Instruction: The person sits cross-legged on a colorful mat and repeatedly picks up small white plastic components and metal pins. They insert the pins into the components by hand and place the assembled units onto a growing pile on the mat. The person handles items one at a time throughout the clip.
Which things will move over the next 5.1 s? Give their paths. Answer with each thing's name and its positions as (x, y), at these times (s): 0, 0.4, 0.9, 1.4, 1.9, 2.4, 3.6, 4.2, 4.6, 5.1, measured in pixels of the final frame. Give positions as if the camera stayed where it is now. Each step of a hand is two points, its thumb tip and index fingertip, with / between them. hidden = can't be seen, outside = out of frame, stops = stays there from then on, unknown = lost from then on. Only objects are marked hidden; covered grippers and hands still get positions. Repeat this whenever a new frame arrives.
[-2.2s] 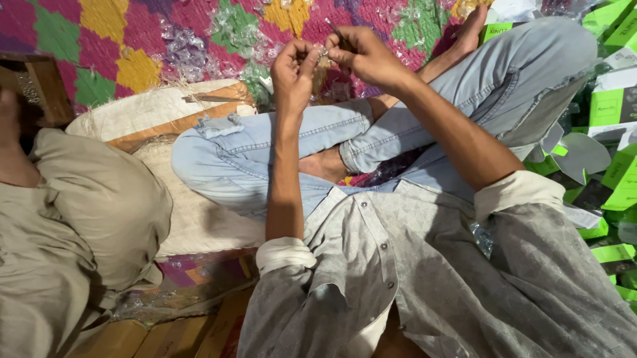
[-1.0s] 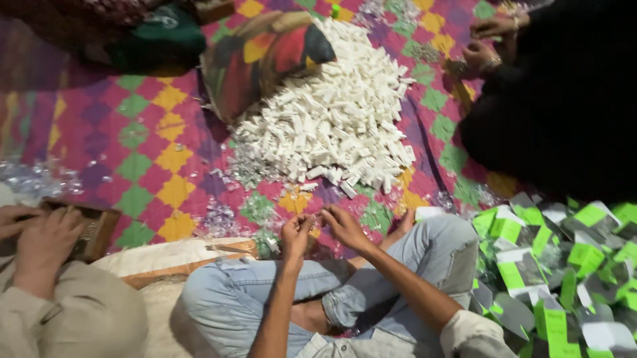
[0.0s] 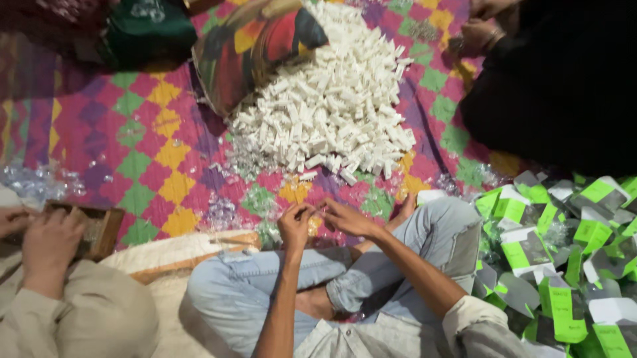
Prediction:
small yellow-handled screwdriver: hidden hidden (327, 201) (337, 204) (336, 205) (341, 201) (332, 197) stops
left hand: (310, 207)/(309, 204) (313, 217)/(314, 213) (305, 210)/(304, 206) (320, 215)/(319, 212) (315, 216)/(318, 214) (324, 207)/(322, 202) (315, 201)/(314, 197) (316, 202)/(306, 197) stops
right hand: (322, 216)/(320, 212) (329, 222)/(328, 216) (327, 200)/(325, 198) (322, 209)/(326, 209) (321, 208)/(322, 208) (327, 204)/(329, 206) (320, 196)/(321, 204) (322, 202)/(319, 198) stops

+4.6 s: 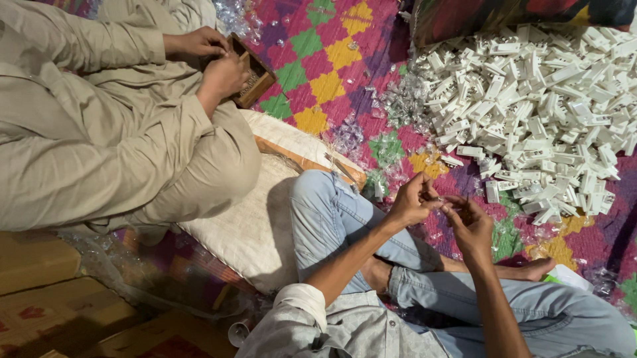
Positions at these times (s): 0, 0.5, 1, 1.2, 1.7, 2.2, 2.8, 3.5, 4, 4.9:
small yellow-handled screwdriver: (466, 211) (467, 212) (466, 210) (464, 211) (464, 213) (466, 211) (479, 211) (468, 209) stops
left hand: (439, 202)/(431, 190) (440, 201)/(438, 192) (441, 200)/(442, 198) (441, 199)/(445, 197) (441, 199)/(439, 198) (444, 205)/(443, 207) (450, 202)/(451, 198) (444, 198)/(441, 197) stops
right hand: (445, 209)/(446, 199) (446, 207)/(446, 200) (444, 207)/(445, 202) (445, 206)/(447, 200) (447, 206)/(450, 200) (448, 206)/(447, 200) (458, 204)/(459, 204) (449, 204)/(450, 201) stops

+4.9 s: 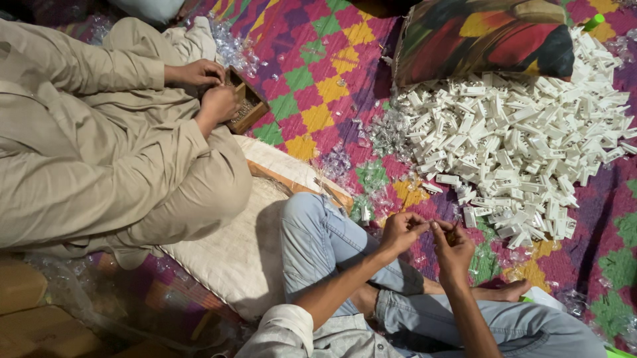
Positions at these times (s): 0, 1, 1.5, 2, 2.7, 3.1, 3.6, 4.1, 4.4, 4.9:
small yellow-handled screwdriver: (453, 235) (445, 239) (453, 231) (447, 235) (443, 236) (469, 235) hidden hidden hidden hidden
small clear plastic component with metal pins: (430, 223) (430, 230) (430, 224) (427, 227) (390, 199) (380, 193) hidden hidden hidden hidden
left hand: (430, 224)/(425, 224) (414, 234)/(423, 226) (425, 223)/(424, 222) (429, 225)/(427, 227) (389, 199)/(389, 200) (377, 192)/(370, 190) (390, 202)/(374, 184) (391, 204)/(385, 199) (377, 195)/(372, 194) (350, 183)/(345, 179)
right hand: (435, 227)/(436, 223) (431, 232)/(432, 227) (434, 228)/(435, 223) (430, 230)/(428, 228) (436, 238)/(438, 236) (455, 232)/(457, 228) (406, 257)/(412, 249) (411, 250)/(416, 248) (412, 245)/(421, 243) (435, 265)/(441, 260)

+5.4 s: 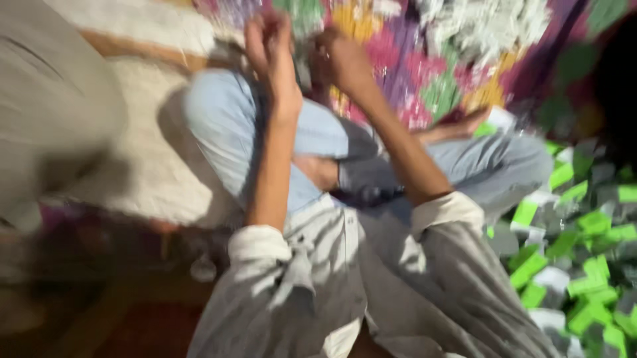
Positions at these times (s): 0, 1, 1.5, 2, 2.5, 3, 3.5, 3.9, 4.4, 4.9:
small yellow-handled screwdriver: hidden (377, 38) (378, 47) (392, 55) (405, 62) (415, 66) (409, 64) (407, 63) (409, 64) (399, 82)
small clear plastic component with metal pins: hidden (357, 37) (360, 49) (349, 40) (375, 57) (392, 61) (393, 58) (391, 55) (385, 61) (373, 79)
left hand: (285, 26)/(278, 23) (356, 37)/(350, 30) (354, 38)/(349, 33) (350, 25)/(350, 21) (376, 51)/(372, 48) (385, 64)/(382, 51) (393, 59)/(388, 55) (391, 56)/(386, 53) (384, 58)/(383, 58) (375, 71)/(375, 74)
right hand: (316, 54)/(317, 47) (354, 34)/(352, 34) (361, 42)/(361, 54) (352, 64)/(351, 48) (383, 61)/(382, 62) (396, 62)/(394, 59) (391, 60)/(388, 60) (394, 55)/(389, 57) (391, 59)/(387, 59) (378, 81)/(382, 80)

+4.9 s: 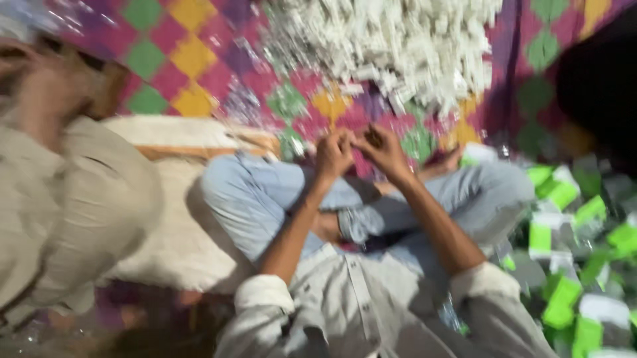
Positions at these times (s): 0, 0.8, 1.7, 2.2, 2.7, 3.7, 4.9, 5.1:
small clear plastic component with metal pins: (351, 139) (350, 140) (348, 132) (352, 135) (348, 136) (349, 138) (356, 126) (353, 127)
left hand: (350, 132)/(352, 135) (349, 130)/(349, 134) (343, 131)/(341, 129) (347, 133)/(343, 130) (339, 135)/(344, 128) (348, 136)/(349, 136) (355, 121)/(356, 121) (353, 121)/(350, 122)
right hand: (356, 140)/(359, 138) (357, 138)/(358, 141) (354, 141)/(355, 128) (356, 142)/(357, 131) (352, 146)/(359, 142) (359, 141)/(367, 137) (362, 127)/(362, 122) (359, 129)/(357, 125)

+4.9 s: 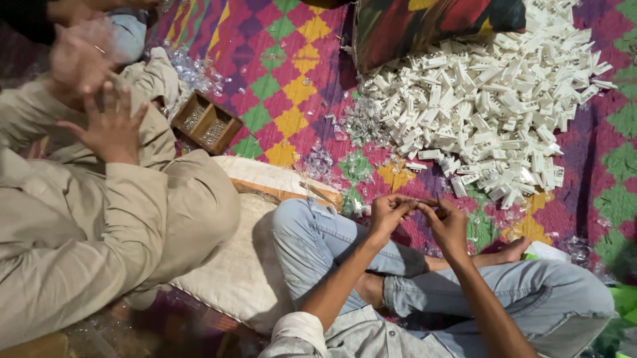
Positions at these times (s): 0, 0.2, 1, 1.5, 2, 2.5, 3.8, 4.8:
small clear plastic component with metal pins: (416, 204) (413, 204) (419, 213) (417, 212) (388, 195) hidden hidden hidden
left hand: (416, 198)/(417, 199) (414, 198)/(411, 199) (415, 215)/(415, 216) (414, 215)/(411, 217) (388, 195)/(384, 199) (397, 224)/(392, 202) (406, 237)/(403, 234) (432, 220)/(426, 203)
right hand: (422, 206)/(422, 201) (419, 207)/(418, 203) (423, 215)/(425, 215) (423, 215)/(426, 214) (427, 214)/(428, 209) (453, 208)/(449, 203) (389, 193)/(388, 187) (429, 210)/(432, 209)

